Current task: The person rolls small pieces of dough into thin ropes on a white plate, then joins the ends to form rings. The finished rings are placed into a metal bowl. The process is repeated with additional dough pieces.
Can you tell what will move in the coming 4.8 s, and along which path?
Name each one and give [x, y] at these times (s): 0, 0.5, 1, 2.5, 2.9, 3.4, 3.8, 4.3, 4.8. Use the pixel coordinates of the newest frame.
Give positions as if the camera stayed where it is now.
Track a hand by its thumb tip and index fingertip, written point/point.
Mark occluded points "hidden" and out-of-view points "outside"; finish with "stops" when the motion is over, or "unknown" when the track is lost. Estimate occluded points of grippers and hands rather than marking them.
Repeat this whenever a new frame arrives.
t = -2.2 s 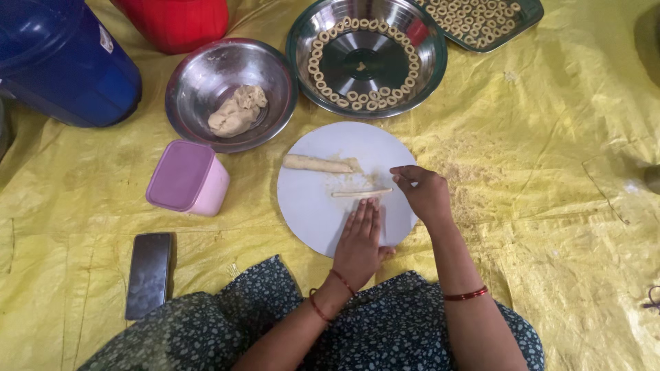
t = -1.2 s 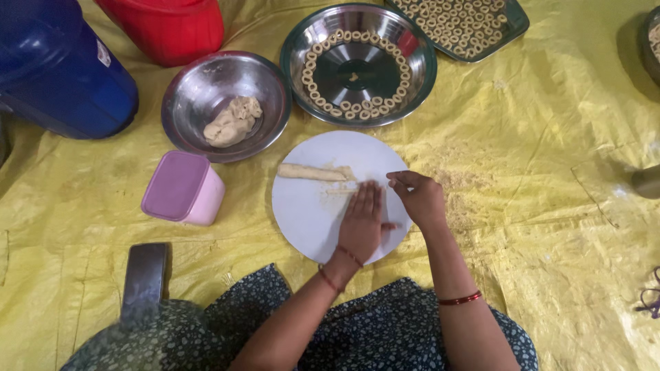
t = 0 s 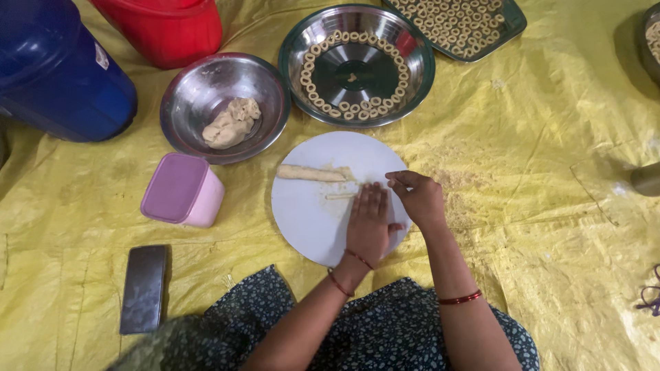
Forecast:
left hand: [404, 227]/[382, 190] [402, 225]/[382, 186] [364, 226]/[337, 190] [372, 233]/[356, 193] [373, 244]/[357, 202] [363, 246]/[343, 204] [354, 238]/[338, 197] [373, 240]/[358, 198] [377, 259]/[360, 215]

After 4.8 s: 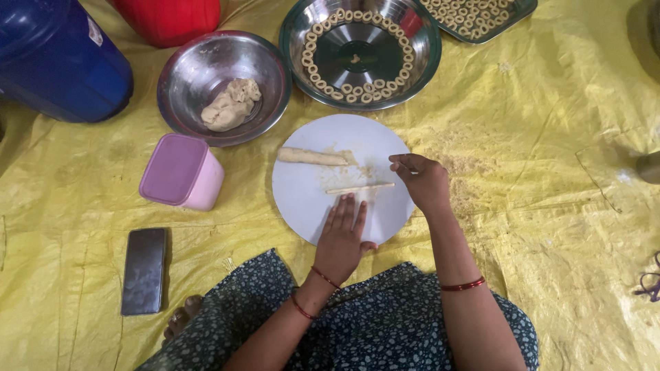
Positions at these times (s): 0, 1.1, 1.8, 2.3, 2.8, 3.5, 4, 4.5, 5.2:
left hand: [379, 246]/[362, 201] [399, 210]/[381, 168] [410, 211]/[395, 169] [394, 261]/[374, 214] [358, 217]/[338, 175] [354, 221]/[334, 179] [359, 240]/[342, 196] [356, 224]/[342, 181] [368, 218]/[355, 175]

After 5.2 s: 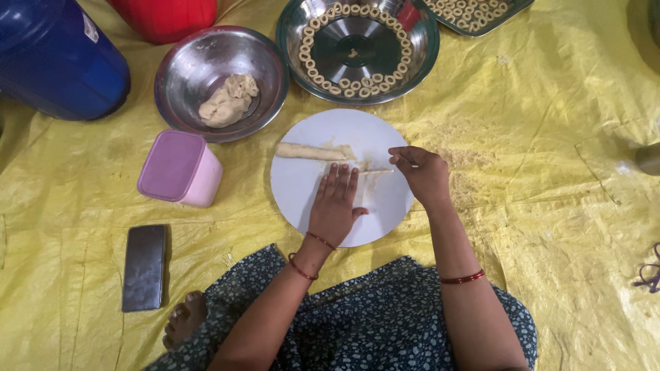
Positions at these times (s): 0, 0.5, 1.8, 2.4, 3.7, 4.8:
thin dough rope: [357, 173] [357, 176] [357, 190] [357, 189] [356, 180] [356, 187]
left hand: [368, 213]/[354, 170] [382, 220]/[364, 176] [386, 246]/[374, 199] [392, 239]/[376, 193] [415, 225]/[405, 183] [401, 235]/[380, 191]

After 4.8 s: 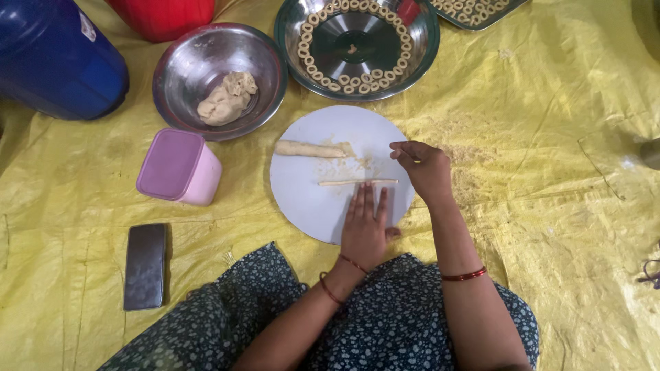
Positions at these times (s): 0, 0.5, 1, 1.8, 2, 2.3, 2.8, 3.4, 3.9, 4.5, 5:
thin dough rope: [359, 181] [357, 173] [358, 172] [359, 174] [356, 173] [353, 172] [363, 167] [361, 173] [362, 179] stops
left hand: [404, 230]/[383, 186] [397, 217]/[384, 173] [399, 219]/[385, 174] [376, 201]/[384, 200] [369, 183]/[376, 185] [360, 171]/[362, 171] [364, 173]/[365, 166] [354, 166]/[359, 172] [358, 174]/[361, 176] [364, 188]/[356, 182] [358, 189]/[355, 185]
right hand: [397, 153]/[397, 144] [396, 153]/[396, 145] [396, 152]/[396, 144] [391, 183]/[391, 169] [391, 176]/[392, 172] [385, 176]/[386, 173] [385, 174]/[380, 160] [370, 176]/[368, 162] [370, 179]/[367, 165] [368, 188]/[357, 179] [379, 182]/[370, 175]

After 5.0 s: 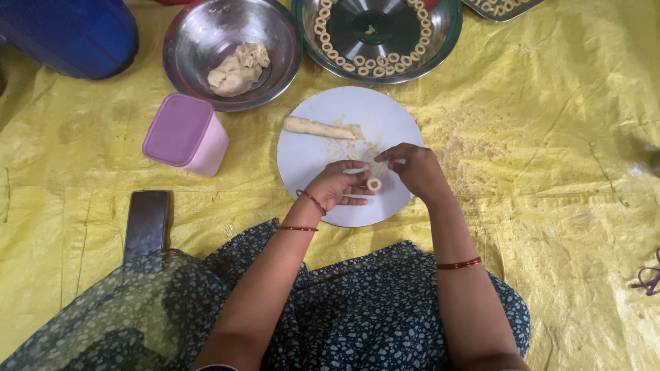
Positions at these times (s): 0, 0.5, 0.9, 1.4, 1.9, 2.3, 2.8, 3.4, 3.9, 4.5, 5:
small dough ring: [373, 184] [371, 190] [363, 183] [362, 89] [358, 73] [356, 63] [354, 51] [351, 56] stops
left hand: [368, 173]/[365, 168] [368, 182]/[366, 170] [361, 177]/[359, 166] [354, 89]/[356, 81] [354, 53]/[360, 44] [345, 58]/[349, 58] [347, 47]/[353, 45] [343, 46]/[344, 47] [343, 57]/[341, 57] [359, 135]/[371, 130] [359, 165]/[365, 173]
right hand: [390, 167]/[381, 159] [392, 158]/[385, 147] [429, 131]/[427, 118] [434, 127]/[435, 117] [431, 127]/[429, 121] [439, 125]/[438, 118] [436, 123]/[435, 117] [439, 122]/[438, 115] [446, 121]/[445, 114] [401, 149]/[402, 141] [380, 173]/[381, 167]

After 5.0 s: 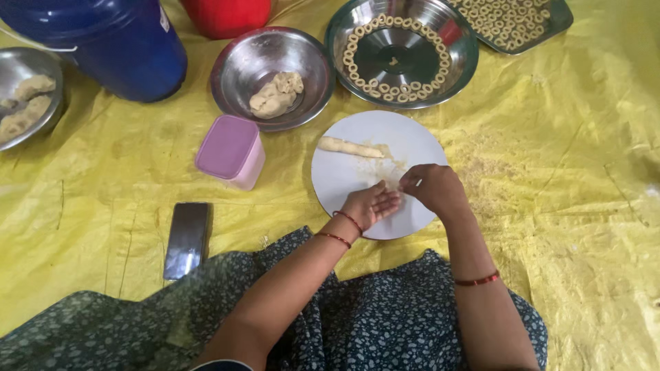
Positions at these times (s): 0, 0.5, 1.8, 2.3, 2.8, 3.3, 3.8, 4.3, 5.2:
thin dough rope: [393, 187] [377, 161] [381, 167] [381, 171] [381, 177] [386, 184] [385, 185] [379, 186] [380, 189]
left hand: [383, 183]/[388, 190] [370, 160]/[372, 156] [376, 165]/[382, 162] [377, 170]/[379, 172] [378, 176]/[374, 161] [384, 178]/[385, 169] [381, 176]/[389, 169] [375, 170]/[385, 169] [380, 181]/[388, 171]
right hand: [404, 188]/[405, 183] [397, 177]/[396, 174] [388, 173]/[387, 156] [389, 177]/[386, 157] [393, 179]/[386, 158] [389, 178]/[383, 163] [391, 184]/[382, 165] [416, 163]/[410, 150] [407, 159]/[409, 149]

